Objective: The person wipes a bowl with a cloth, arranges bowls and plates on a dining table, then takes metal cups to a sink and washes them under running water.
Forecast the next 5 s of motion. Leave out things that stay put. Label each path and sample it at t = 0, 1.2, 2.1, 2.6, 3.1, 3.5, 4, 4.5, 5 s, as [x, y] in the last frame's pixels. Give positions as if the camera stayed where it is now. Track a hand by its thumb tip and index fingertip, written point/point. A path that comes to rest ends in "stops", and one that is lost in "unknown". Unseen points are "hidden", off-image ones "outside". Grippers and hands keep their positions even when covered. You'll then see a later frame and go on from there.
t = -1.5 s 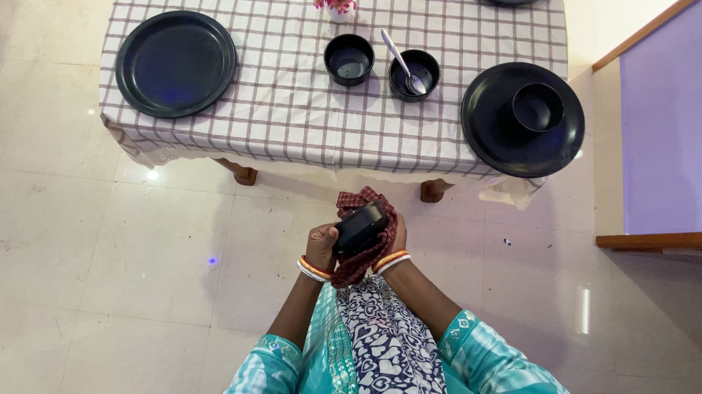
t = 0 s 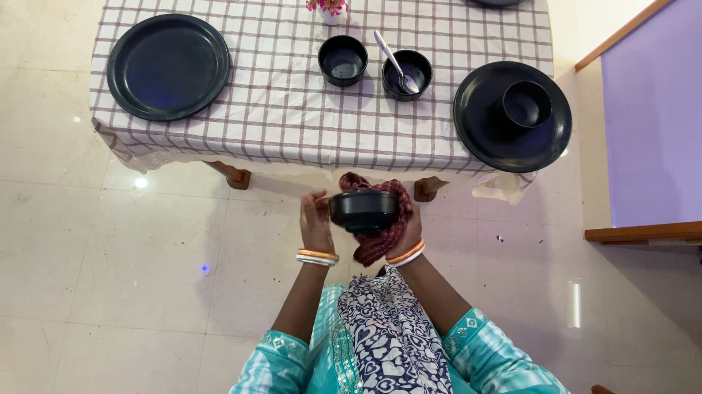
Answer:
small black bowl: [364, 210] [335, 229] [339, 224] [342, 224] [347, 227] [335, 203] [346, 222] [335, 232] [350, 217]
red checked cloth: [378, 239] [352, 194] [351, 249] [357, 207] [352, 203] [351, 211] [368, 215] [337, 216] [386, 215]
left hand: [303, 199]/[323, 193] [309, 203]/[326, 199] [322, 203]/[343, 197] [325, 202]/[346, 194] [327, 194]/[338, 182] [324, 198]/[320, 184] [311, 201]/[326, 214] [314, 213]/[318, 234] [294, 209]/[318, 211]
right hand: [407, 197]/[380, 186] [350, 226]/[344, 223] [369, 256]/[341, 253] [365, 229]/[354, 223] [363, 227]/[358, 199] [352, 216]/[359, 190] [368, 199]/[356, 186] [343, 228]/[338, 201] [402, 195]/[376, 183]

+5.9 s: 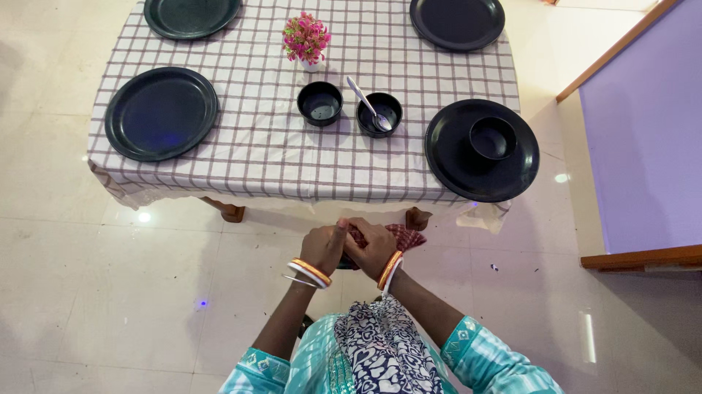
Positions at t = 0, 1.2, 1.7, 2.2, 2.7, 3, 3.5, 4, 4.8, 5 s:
small black bowl: [348, 252] [267, 218] [207, 175] [203, 149] [173, 119] [167, 115] [149, 101] stops
small black bowl: [320, 104] [320, 104] [320, 104] [320, 104] [320, 104] [320, 104] [320, 104] [320, 104] [349, 189] [357, 247]
red checked cloth: [397, 235] [300, 203] [232, 191] [275, 147] [275, 147] [275, 147] [275, 147] [293, 148] [368, 239] [375, 272]
left hand: [314, 216]/[335, 240] [239, 197]/[273, 198] [171, 162]/[199, 156] [174, 145]/[213, 147] [148, 125]/[157, 122] [146, 123]/[152, 114] [149, 102]/[159, 95] [300, 126]/[309, 112] [336, 199]/[336, 199] [352, 223]/[357, 229]
right hand: [353, 237]/[352, 227] [275, 223]/[257, 218] [236, 191]/[224, 185] [200, 174]/[206, 128] [168, 143]/[160, 94] [156, 139]/[156, 91] [186, 118]/[192, 97] [286, 159]/[284, 144] [367, 238]/[378, 229] [393, 290]/[402, 275]

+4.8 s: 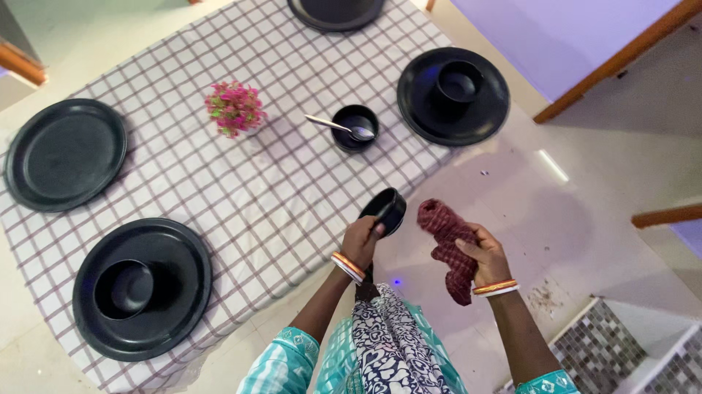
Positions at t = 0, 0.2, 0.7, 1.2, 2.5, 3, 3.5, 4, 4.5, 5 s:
small black bowl: [384, 212] [421, 251] [439, 264] [460, 263] hidden [504, 298] [503, 291] [519, 297] [475, 287] [465, 291]
red checked cloth: [450, 243] [493, 267] [532, 277] [549, 237] [492, 287] [529, 331] [518, 297] [548, 332] [511, 300] [513, 292]
left hand: [379, 229]/[377, 228] [399, 236]/[406, 237] [412, 250]/[428, 246] [431, 255]/[445, 250] [460, 260]/[468, 276] [470, 270]/[468, 287] [504, 268]/[486, 285] [460, 259]/[494, 287] [484, 257]/[460, 269] [445, 259]/[454, 270]
right hand: [451, 244]/[448, 227] [525, 270]/[516, 252] [533, 285]/[551, 247] [546, 267]/[544, 233] [495, 274]/[500, 256] [532, 283]/[509, 275] [536, 264]/[526, 253] [530, 302]/[512, 298] [511, 270]/[507, 261] [524, 288]/[516, 261]

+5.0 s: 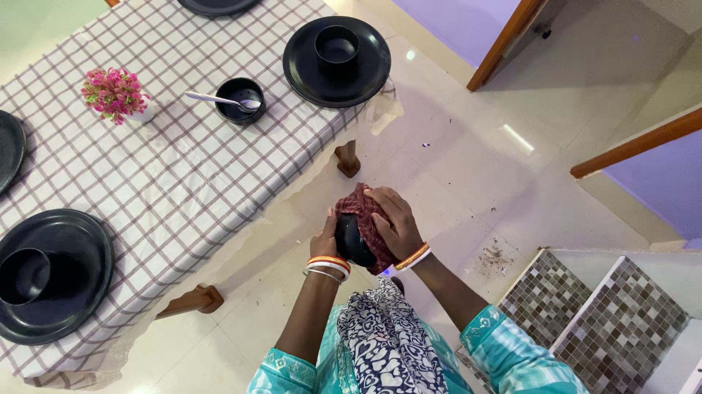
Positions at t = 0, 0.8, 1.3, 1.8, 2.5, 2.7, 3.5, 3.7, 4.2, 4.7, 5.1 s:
small black bowl: [355, 238] [354, 230] [353, 225] [352, 221] [351, 216] [344, 224] [356, 236] [342, 222] [349, 212] [357, 204] [358, 201]
red checked cloth: [367, 221] [345, 219] [362, 222] [349, 206] [378, 215] [390, 215] [363, 176] [373, 203] [360, 245] [361, 246] [367, 250]
left hand: [329, 208]/[345, 220] [327, 217]/[341, 214] [340, 214]/[345, 238] [322, 215]/[343, 210] [317, 218]/[344, 205] [306, 218]/[337, 204] [335, 199]/[357, 210] [322, 203]/[336, 198] [340, 201]/[343, 185] [351, 197]/[355, 181] [354, 202]/[351, 182]
right hand: [373, 214]/[368, 192] [351, 252]/[350, 221] [370, 204]/[362, 183] [356, 240]/[351, 208] [393, 207]/[386, 195] [401, 208]/[402, 186] [369, 221]/[354, 225] [361, 236]/[341, 228] [352, 237]/[351, 215] [356, 230]/[360, 217] [360, 227]/[365, 214]

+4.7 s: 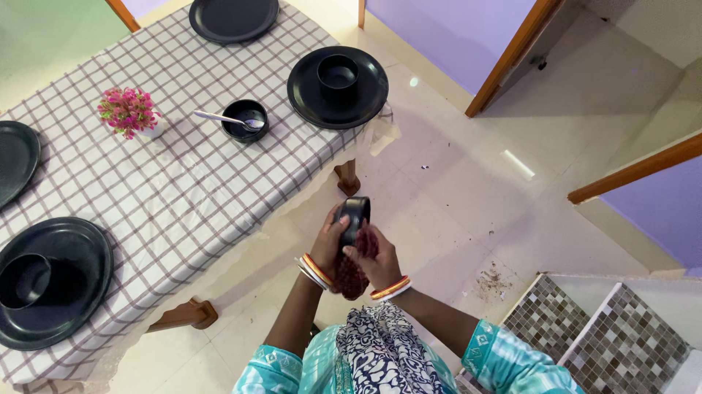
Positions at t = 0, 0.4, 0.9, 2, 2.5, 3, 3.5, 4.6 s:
small black bowl: [352, 222] [353, 218] [351, 222] [342, 230] [345, 230] [291, 218] [229, 197] [347, 101]
red checked cloth: [355, 263] [361, 268] [355, 264] [379, 203] [371, 267] [307, 231] [235, 169] [220, 181]
left hand: [346, 215]/[351, 200] [348, 219]/[347, 201] [340, 205]/[353, 201] [317, 214]/[350, 219] [347, 230]/[331, 210] [291, 223]/[282, 209] [219, 199]/[222, 186] [316, 110]/[331, 102]
right hand: [350, 247]/[355, 235] [355, 244]/[360, 232] [349, 249]/[356, 227] [358, 237]/[343, 223] [366, 251]/[350, 230] [318, 235]/[300, 216] [236, 166]/[215, 154] [355, 134]/[357, 78]

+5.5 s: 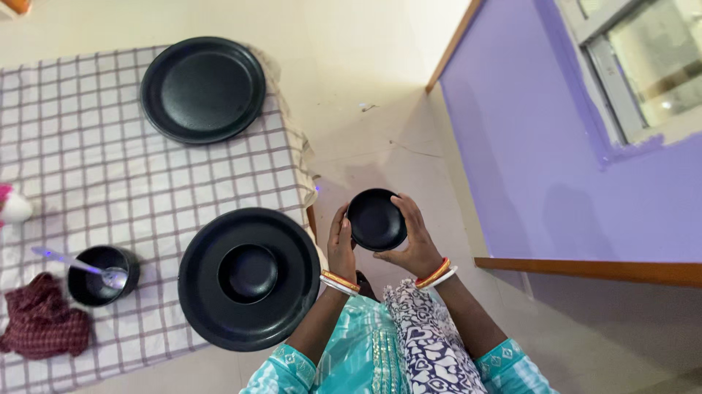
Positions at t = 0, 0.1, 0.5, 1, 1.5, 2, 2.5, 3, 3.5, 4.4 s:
small black bowl: [376, 219] [364, 204] [308, 126] [222, 80] [207, 79] [203, 73] stops
red checked cloth: [44, 320] [44, 320] [44, 320] [44, 320] [44, 320] [44, 320] [44, 320] [44, 320] [44, 320] [27, 316]
black plate with bowl: [249, 279] [249, 279] [249, 279] [249, 279] [249, 279] [249, 279] [256, 269] [235, 253] stops
left hand: [344, 221]/[348, 207] [333, 211]/[333, 198] [292, 151]/[284, 145] [238, 117]/[206, 109] [229, 107]/[193, 110] [281, 247]/[260, 264] [295, 314]/[282, 334] [267, 303]/[249, 321] [226, 335]/[215, 342] [77, 386]/[73, 376]
right hand: [376, 263]/[394, 203] [367, 236]/[380, 175] [330, 155]/[308, 102] [246, 97]/[214, 49] [232, 95]/[187, 53] [272, 189]/[239, 192] [248, 212]/[226, 210] [242, 195]/[218, 189] [177, 251]/[159, 249] [66, 340]/[45, 322]

